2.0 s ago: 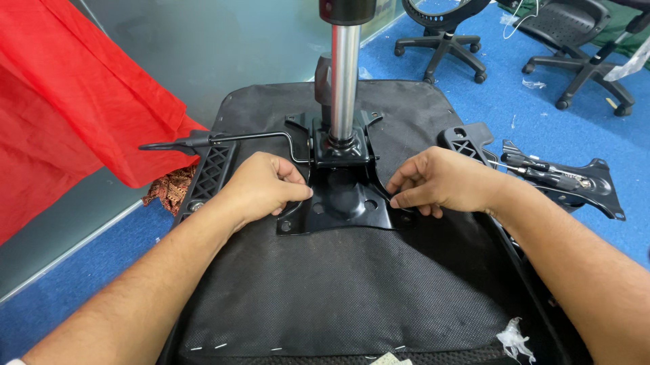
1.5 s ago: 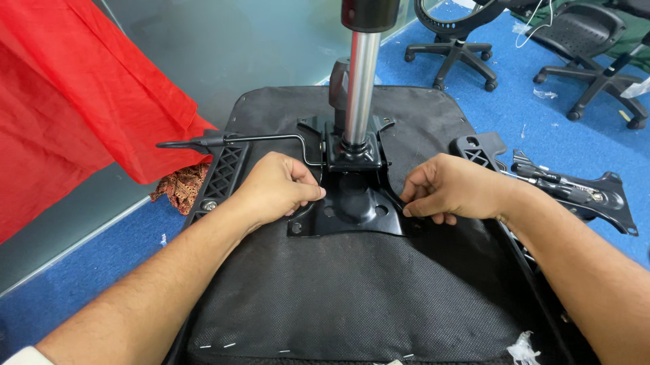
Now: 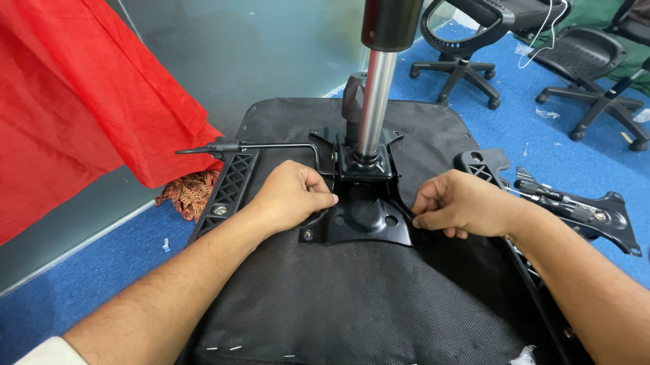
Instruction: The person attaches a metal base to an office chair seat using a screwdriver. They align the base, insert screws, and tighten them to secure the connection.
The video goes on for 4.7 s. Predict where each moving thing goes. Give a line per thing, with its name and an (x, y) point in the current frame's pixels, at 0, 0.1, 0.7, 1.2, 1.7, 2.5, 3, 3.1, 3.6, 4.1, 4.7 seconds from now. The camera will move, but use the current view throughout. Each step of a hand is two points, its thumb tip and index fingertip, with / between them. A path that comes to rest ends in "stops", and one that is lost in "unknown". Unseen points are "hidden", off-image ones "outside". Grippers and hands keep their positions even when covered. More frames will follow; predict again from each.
left hand: (334, 199)/(324, 207) (333, 189)/(320, 202) (247, 138)/(253, 135) (234, 132)/(261, 136) (312, 215)/(313, 210) (313, 214)/(315, 212) stops
right hand: (413, 224)/(424, 227) (413, 223)/(423, 226) (403, 218)/(424, 224) (406, 224)/(415, 230) (416, 225)/(420, 228) (424, 221)/(423, 224) (425, 225)/(419, 227) (426, 226)/(421, 228) (421, 225)/(429, 231) stops

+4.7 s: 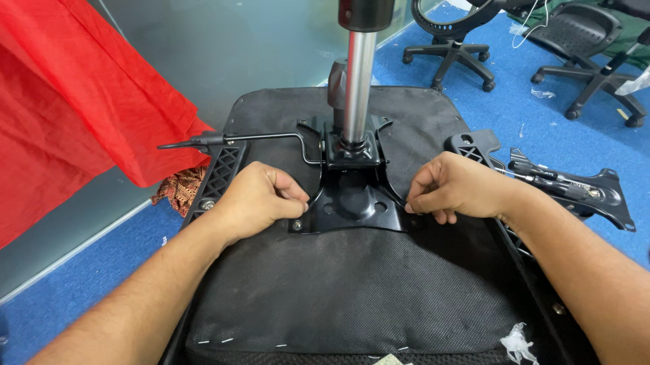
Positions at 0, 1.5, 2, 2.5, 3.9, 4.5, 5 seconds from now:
left hand: (302, 208)/(305, 205) (294, 239)/(298, 213) (297, 234)/(305, 202) (297, 231)/(304, 201) (283, 235)/(297, 208) (301, 184)/(293, 192) (306, 152)/(306, 184)
right hand: (411, 209)/(420, 216) (405, 205)/(417, 212) (406, 208)/(419, 214) (405, 207)/(418, 214) (397, 191)/(411, 198) (492, 121)/(488, 128) (496, 199)/(487, 201)

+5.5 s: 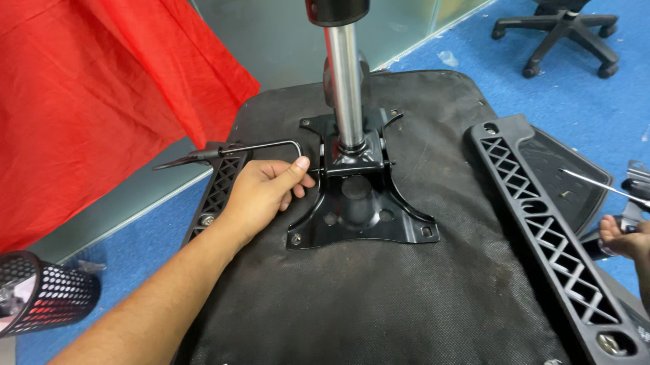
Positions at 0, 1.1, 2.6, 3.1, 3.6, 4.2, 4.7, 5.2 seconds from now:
black-handled screwdriver: (632, 198) (632, 198) (628, 241) (622, 238) (617, 200) outside (380, 158) (355, 155)
left hand: (305, 161)/(311, 187) (304, 161)/(310, 188) (282, 142)/(289, 184) (283, 143)/(293, 185) (308, 137)/(315, 181) (449, 187)/(449, 157) (417, 155)/(414, 128) (294, 148)/(299, 145)
right hand: (613, 256)/(608, 263) (586, 244)/(573, 244) (624, 263)/(645, 242) (624, 258)/(647, 242) (620, 215)/outside (581, 100)/(612, 88) (415, 147)/(377, 121) (412, 155)/(416, 138)

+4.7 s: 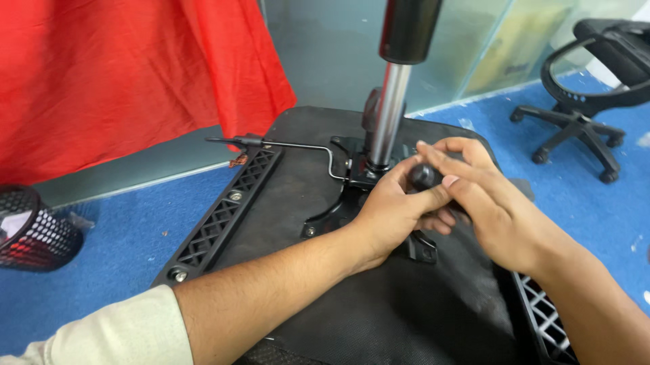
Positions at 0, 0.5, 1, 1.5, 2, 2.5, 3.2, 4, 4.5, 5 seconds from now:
black-handled screwdriver: (427, 179) (403, 174) (396, 200) (413, 205) (430, 215) (432, 218) (427, 212) (429, 211) (431, 213) (423, 216)
left hand: (454, 186)/(452, 166) (353, 156)/(353, 156) (421, 218)/(404, 224) (424, 204)/(425, 217) (443, 212)/(443, 226) (444, 216)/(446, 231) (442, 210)/(441, 226) (445, 209)/(444, 223) (448, 212)/(448, 226) (441, 210)/(446, 185)
right hand: (455, 178)/(424, 152) (448, 186)/(452, 174) (476, 167)/(479, 147) (562, 264)/(563, 274) outside/(643, 362) (633, 347)/(632, 338) (625, 325)/(624, 320) (624, 328)/(626, 328) (626, 324)/(631, 329) (633, 243)/(636, 245)

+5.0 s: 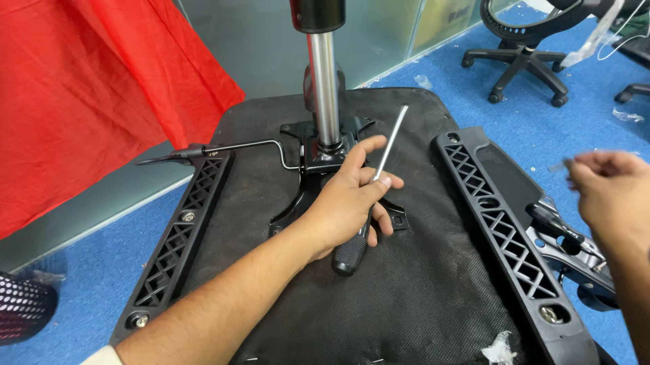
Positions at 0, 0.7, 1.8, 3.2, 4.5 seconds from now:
black-handled screwdriver: (373, 187) (385, 189) (294, 179) (262, 206) (266, 203)
small silver screw: (558, 166) (406, 180) (412, 182) (393, 215) (397, 217)
left hand: (385, 178)/(387, 151) (413, 184)/(419, 198) (308, 213)/(312, 196) (271, 223)/(275, 225) (267, 221)/(271, 223)
right hand: (574, 165)/(577, 166) (415, 183)/(413, 170) (418, 171)/(407, 177) (394, 217)/(398, 216) (393, 218)/(402, 222)

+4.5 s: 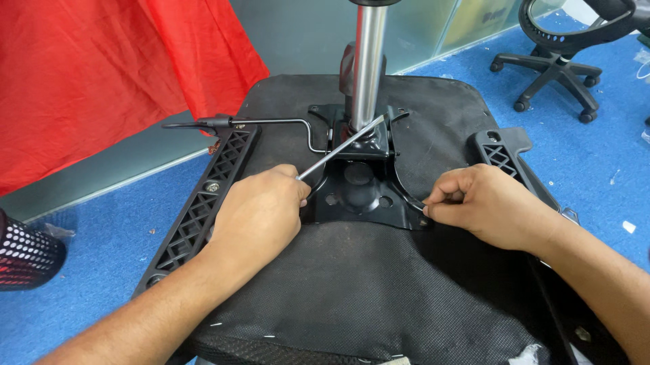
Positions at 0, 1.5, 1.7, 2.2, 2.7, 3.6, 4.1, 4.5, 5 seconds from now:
black-handled screwdriver: (295, 181) (297, 179) (293, 177) (248, 155) (271, 187) (270, 195) (269, 194) (265, 188) (247, 195)
small silver screw: (426, 211) (415, 210) (415, 210) (416, 207) (416, 204) (418, 209) (417, 208) (410, 187) (295, 206)
left hand: (294, 199)/(297, 203) (296, 200)/(300, 201) (297, 197)/(303, 199) (260, 197)/(272, 188) (286, 219)/(286, 202) (286, 216)/(284, 212) (287, 214)/(285, 211) (279, 211)/(286, 196) (272, 214)/(280, 203)
right hand: (422, 211)/(430, 217) (413, 209)/(429, 224) (413, 209)/(428, 221) (417, 206)/(428, 217) (416, 203)/(422, 212) (416, 208)/(429, 220) (414, 207)/(425, 219) (412, 176)/(402, 181) (303, 189)/(303, 196)

